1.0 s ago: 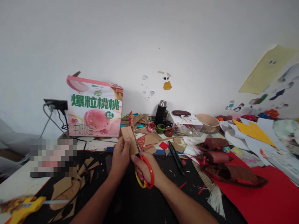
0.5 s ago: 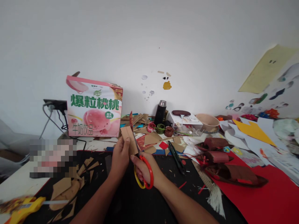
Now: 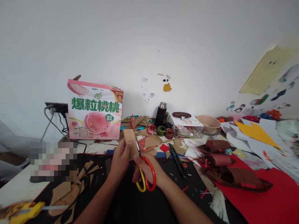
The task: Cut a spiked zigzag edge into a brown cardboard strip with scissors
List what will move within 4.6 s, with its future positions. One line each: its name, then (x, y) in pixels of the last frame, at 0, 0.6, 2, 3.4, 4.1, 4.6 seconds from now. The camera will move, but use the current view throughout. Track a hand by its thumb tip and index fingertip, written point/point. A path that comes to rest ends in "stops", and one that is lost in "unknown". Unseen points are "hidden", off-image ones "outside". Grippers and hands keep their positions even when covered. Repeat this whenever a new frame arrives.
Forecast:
red and yellow handled scissors: (143, 164) (143, 163) (146, 158) hidden (156, 151) (164, 148)
small brown cardboard piece: (131, 142) (131, 143) (116, 138) (124, 142) hidden hidden
left hand: (132, 140)/(133, 138) (132, 141)/(133, 138) (118, 138)/(116, 135) (123, 138)/(124, 136) (144, 152)/(144, 145) (137, 158)/(137, 152)
right hand: (133, 154)/(132, 163) (135, 153)/(136, 164) (140, 147)/(136, 156) unknown

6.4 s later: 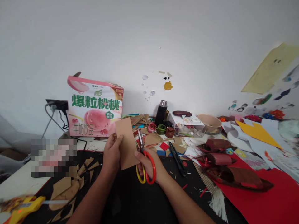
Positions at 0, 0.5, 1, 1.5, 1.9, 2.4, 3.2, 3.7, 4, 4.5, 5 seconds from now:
left hand: (124, 136)/(121, 134) (121, 134)/(120, 133) (120, 133)/(119, 133) (120, 133)/(119, 133) (125, 135)/(124, 135) (119, 133)/(117, 134) (131, 137)/(127, 137) (127, 136)/(124, 134) (125, 135)/(122, 134) (130, 137)/(125, 136) (129, 137)/(125, 136)
right hand: (135, 150)/(138, 156) (136, 157)/(132, 160) (134, 161)/(129, 161) (133, 166)/(127, 162) (128, 164)/(129, 156) (137, 162)/(127, 155) (135, 151)/(134, 158) unknown

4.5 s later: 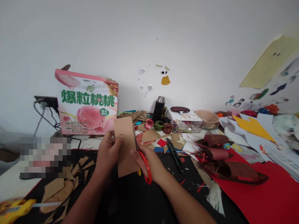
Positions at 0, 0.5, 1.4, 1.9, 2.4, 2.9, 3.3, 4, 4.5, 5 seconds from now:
wide brown cardboard strip: (126, 146) (127, 146) (131, 150) (130, 150) (129, 150) (130, 150) (129, 150) (128, 149) (130, 150) (130, 150)
right hand: (128, 151)/(128, 152) (129, 150)/(128, 152) (132, 148)/(135, 154) (132, 148)/(132, 152) (131, 149)/(134, 156) (132, 148)/(135, 155) (132, 149)/(133, 154) (130, 150)/(135, 157) stops

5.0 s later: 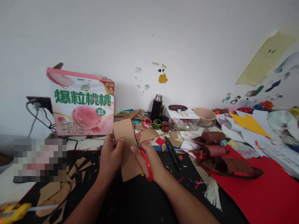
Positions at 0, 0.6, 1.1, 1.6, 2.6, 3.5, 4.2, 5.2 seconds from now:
right hand: (130, 148)/(136, 156) (129, 147)/(137, 157) (129, 148)/(136, 157) (129, 148)/(135, 157) (127, 149)/(127, 156) (128, 148)/(124, 149) (130, 146)/(132, 157) (130, 148)/(126, 151)

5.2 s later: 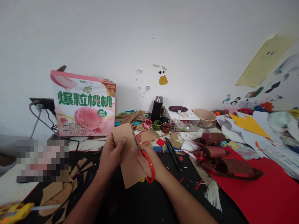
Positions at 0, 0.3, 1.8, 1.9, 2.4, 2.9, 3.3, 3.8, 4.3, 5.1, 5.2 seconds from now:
wide brown cardboard strip: (129, 156) (130, 157) (131, 160) (130, 160) (130, 160) (130, 160) (130, 160) (134, 162) stops
left hand: (127, 136)/(123, 132) (129, 137)/(125, 131) (125, 136)/(124, 135) (125, 136)/(124, 135) (124, 136)/(123, 135) (125, 136)/(124, 134) (126, 136)/(124, 134) (130, 138)/(128, 137) stops
right hand: (131, 149)/(126, 152) (132, 146)/(132, 155) (132, 146)/(130, 155) (131, 146)/(130, 156) (131, 147)/(132, 157) (132, 147)/(134, 159) (130, 150)/(132, 157) (133, 145)/(132, 152) (131, 148)/(130, 150) (133, 147)/(134, 156) (132, 147)/(135, 157)

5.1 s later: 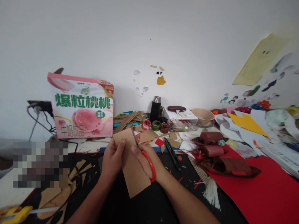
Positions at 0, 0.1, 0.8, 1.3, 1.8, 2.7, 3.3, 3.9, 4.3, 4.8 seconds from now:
wide brown cardboard strip: (132, 163) (132, 163) (131, 163) (131, 163) (131, 163) (133, 165) (133, 165) (133, 165) (132, 165) (127, 156)
left hand: (127, 138)/(125, 137) (127, 138)/(126, 137) (127, 138)/(125, 137) (126, 139)/(125, 138) (127, 138)/(125, 137) (129, 139)/(127, 139) (129, 139)/(126, 139) (129, 139)/(126, 139) (128, 140)/(126, 138) (121, 136)/(119, 135)
right hand: (131, 148)/(132, 157) (131, 148)/(133, 158) (131, 147)/(134, 158) (131, 147)/(130, 157) (131, 148)/(129, 156) (132, 145)/(136, 157) (133, 145)/(132, 156) (133, 146)/(132, 157) (133, 146)/(132, 156) (139, 139)/(138, 150)

